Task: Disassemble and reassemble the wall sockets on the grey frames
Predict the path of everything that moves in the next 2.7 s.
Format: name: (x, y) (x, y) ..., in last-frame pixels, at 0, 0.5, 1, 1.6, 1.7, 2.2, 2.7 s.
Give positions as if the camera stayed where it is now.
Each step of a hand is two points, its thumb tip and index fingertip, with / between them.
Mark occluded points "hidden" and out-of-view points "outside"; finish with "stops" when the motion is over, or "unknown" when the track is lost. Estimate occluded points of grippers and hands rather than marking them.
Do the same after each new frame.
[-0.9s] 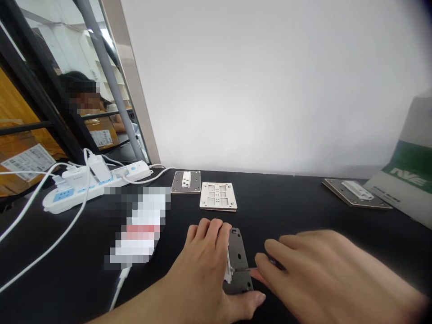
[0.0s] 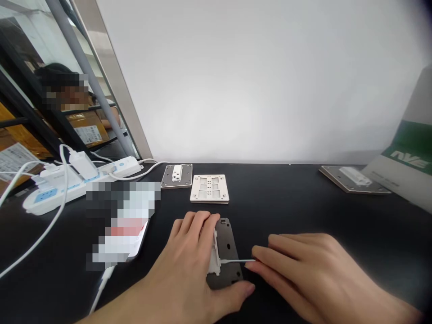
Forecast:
grey socket frame with white module: (217, 253) (208, 260) (205, 269) (213, 268) stops
red-handled flat screwdriver: (251, 261) (261, 241) (258, 249) (252, 246) (252, 245) (250, 241) (237, 243)
left hand: (247, 283)/(219, 220) (225, 298)/(216, 213) outside/(223, 222) outside/(225, 222) outside/(224, 223) outside/(224, 224) outside/(226, 239)
right hand: (256, 261)/(256, 262) (267, 244)/(262, 244) (264, 251)/(258, 251) (255, 247)/(253, 246) (255, 248)/(256, 247) (252, 240)/(272, 254) (241, 249)/(275, 270)

